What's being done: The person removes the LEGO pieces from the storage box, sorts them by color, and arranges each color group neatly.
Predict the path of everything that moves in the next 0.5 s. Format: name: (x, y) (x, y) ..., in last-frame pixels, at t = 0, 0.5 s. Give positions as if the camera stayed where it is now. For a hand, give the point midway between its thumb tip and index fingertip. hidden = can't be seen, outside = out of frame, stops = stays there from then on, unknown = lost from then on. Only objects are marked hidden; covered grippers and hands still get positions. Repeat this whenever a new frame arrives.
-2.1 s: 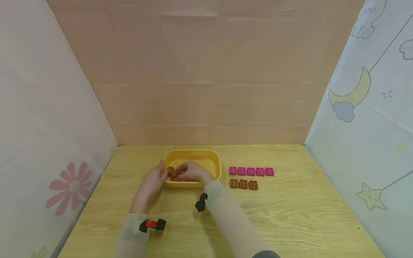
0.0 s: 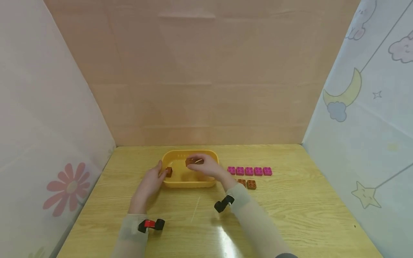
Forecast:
brown LEGO brick: (189, 162) (207, 163)
right hand: (189, 164) (206, 163)

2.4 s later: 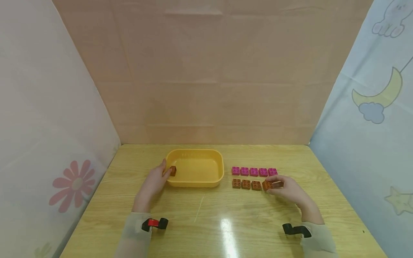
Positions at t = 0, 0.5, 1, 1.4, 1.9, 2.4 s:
right hand: (270, 188) (270, 188) (269, 188) (269, 188) (270, 178) (252, 169)

